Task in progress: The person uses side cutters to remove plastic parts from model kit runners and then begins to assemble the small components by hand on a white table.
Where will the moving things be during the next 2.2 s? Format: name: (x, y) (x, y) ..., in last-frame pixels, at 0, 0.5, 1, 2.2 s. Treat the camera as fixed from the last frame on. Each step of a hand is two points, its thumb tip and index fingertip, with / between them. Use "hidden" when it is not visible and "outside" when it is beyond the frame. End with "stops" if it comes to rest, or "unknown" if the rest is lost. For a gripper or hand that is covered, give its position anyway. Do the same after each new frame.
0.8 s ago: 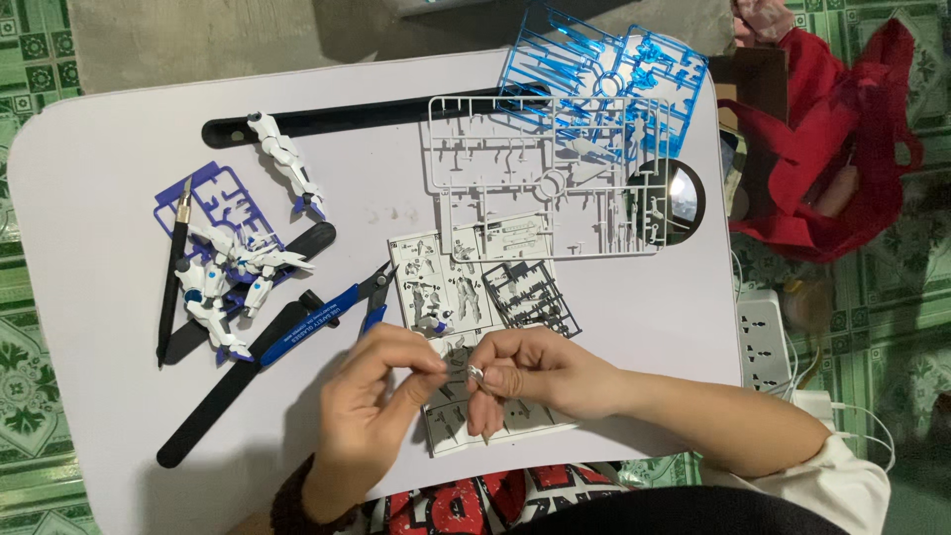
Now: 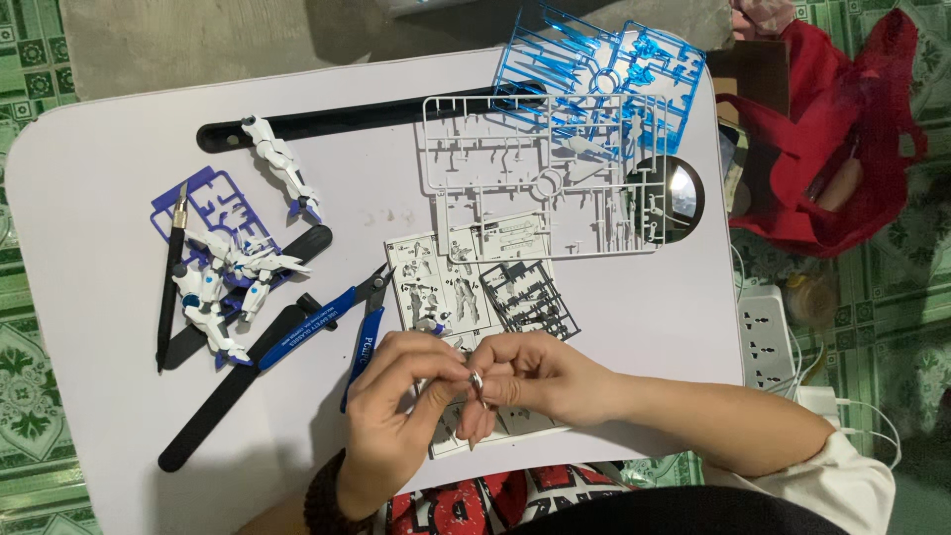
small white plastic model part: (475, 382) (490, 417) (496, 430) (487, 404)
left hand: (461, 377)/(463, 374) (483, 405)/(485, 413) (477, 405)/(490, 426) (474, 402)/(478, 394)
right hand: (482, 388)/(473, 400) (496, 421)/(481, 433) (498, 434)/(487, 444) (483, 413)/(474, 418)

